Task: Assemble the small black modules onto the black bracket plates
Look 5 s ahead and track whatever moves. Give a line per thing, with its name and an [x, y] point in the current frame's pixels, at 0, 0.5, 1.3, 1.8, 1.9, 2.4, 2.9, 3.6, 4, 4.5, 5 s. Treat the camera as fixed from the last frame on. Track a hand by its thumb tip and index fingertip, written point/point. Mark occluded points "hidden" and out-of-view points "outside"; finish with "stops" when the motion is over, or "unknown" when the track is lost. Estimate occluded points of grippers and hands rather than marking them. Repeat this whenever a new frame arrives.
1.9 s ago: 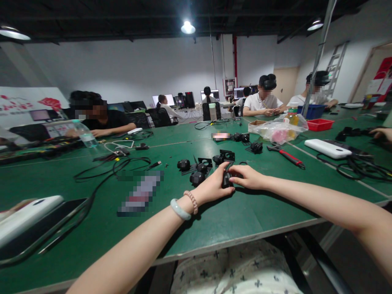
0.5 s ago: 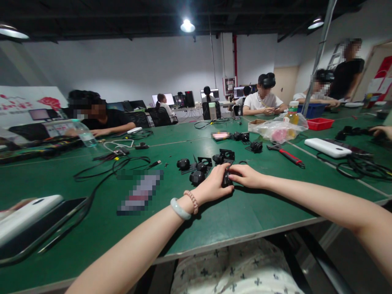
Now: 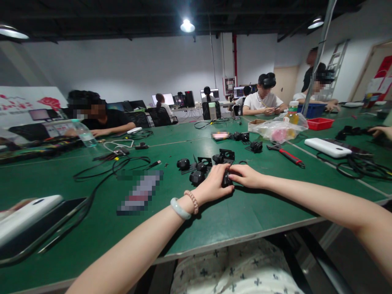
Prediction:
right hand: [230, 178]/[227, 176] [230, 178]/[227, 176] [230, 177]/[228, 177] [229, 174]/[230, 178] [229, 173]/[231, 178] [228, 172]/[231, 178] [232, 182]/[228, 173] [233, 186]/[227, 173] [232, 185]/[227, 173] [232, 183]/[227, 173] [231, 181]/[227, 175]

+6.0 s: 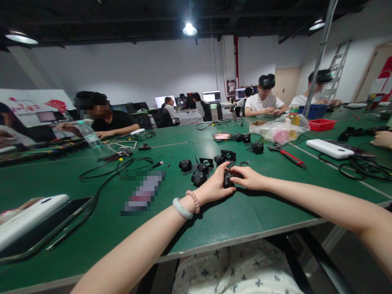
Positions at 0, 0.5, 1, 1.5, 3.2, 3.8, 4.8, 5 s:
black module with bracket plate: [228, 179] [228, 178] [228, 178] [227, 178] [225, 174] [218, 168] [226, 176] [225, 176]
red-handled adjustable wrench: [288, 156] [288, 156] [288, 156] [288, 156] [286, 147] [256, 160] [253, 172] [252, 171]
left hand: [234, 190]/[231, 163] [234, 190]/[231, 163] [234, 189]/[231, 163] [234, 189]/[231, 163] [232, 182]/[227, 160] [229, 177]/[216, 155] [234, 194]/[224, 168] [233, 192]/[222, 168]
right hand: [232, 181]/[229, 176] [231, 180]/[228, 176] [232, 180]/[228, 176] [231, 180]/[228, 177] [274, 143]/[280, 143] [246, 169]/[250, 162] [243, 183]/[246, 173] [243, 182]/[246, 172]

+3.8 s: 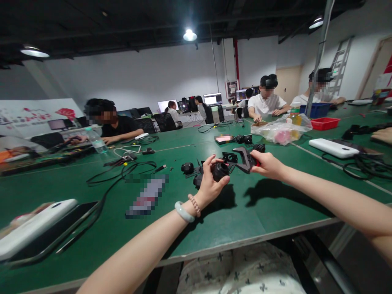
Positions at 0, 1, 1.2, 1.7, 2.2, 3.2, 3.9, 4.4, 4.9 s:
black module with bracket plate: [219, 171] [227, 179] [226, 179] [225, 180] [225, 181] [220, 176] [218, 174] stops
red-handled adjustable wrench: [256, 163] [253, 175] [253, 174] [253, 174] [252, 175] [249, 176] [249, 173] [248, 176] [247, 178]
left hand: [230, 179]/[217, 158] [235, 197]/[224, 171] [234, 195]/[223, 171] [234, 197]/[222, 174] [234, 197]/[222, 173] [230, 188]/[220, 170] [222, 179]/[219, 166] [221, 179]/[219, 168] [222, 179]/[221, 169]
right hand: [247, 171]/[251, 164] [245, 185]/[248, 175] [245, 184]/[248, 175] [246, 184]/[249, 175] [245, 186]/[248, 176] [242, 185]/[246, 177] [241, 182]/[246, 175] [241, 186]/[245, 178] [241, 186]/[245, 178]

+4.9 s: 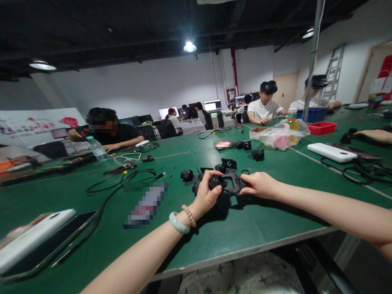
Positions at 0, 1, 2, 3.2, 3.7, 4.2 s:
black module with bracket plate: [215, 183] [211, 184] [211, 184] [227, 191] [223, 189] [223, 190]
red-handled adjustable wrench: [246, 185] [244, 188] [244, 188] [286, 148] [297, 157] [297, 158]
left hand: [221, 186]/[220, 176] [220, 184]/[217, 174] [223, 186]/[218, 174] [236, 199]/[233, 182] [233, 194]/[229, 180] [232, 194]/[228, 179]
right hand: [240, 193]/[245, 184] [237, 195]/[244, 192] [238, 195]/[244, 192] [275, 151]/[283, 146] [285, 157]/[296, 157] [285, 153]/[290, 154]

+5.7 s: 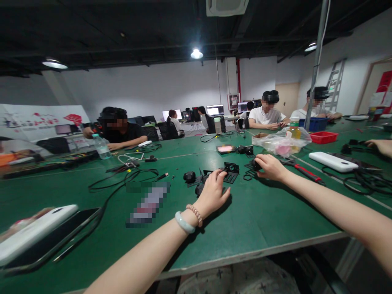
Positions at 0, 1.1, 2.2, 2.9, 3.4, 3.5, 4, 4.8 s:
small black module: [200, 189] hidden [226, 189] [225, 188] [225, 188] [220, 184] [197, 174] hidden
black slotted bracket plate: hidden hidden [233, 188] [234, 188] [234, 188] [234, 187] [234, 179] [223, 181]
left hand: [229, 189]/[229, 175] [222, 186]/[220, 175] [232, 195]/[230, 183] [233, 191]/[228, 186] [231, 191]/[229, 184] [225, 186]/[224, 179] [201, 172]/[200, 165] [212, 187]/[214, 183]
right hand: [259, 171]/[255, 162] [244, 175]/[238, 165] [239, 192]/[236, 188] [240, 195]/[230, 182] [240, 187]/[232, 179] [242, 182]/[236, 177] [238, 174]/[234, 170] [226, 164]/[227, 165]

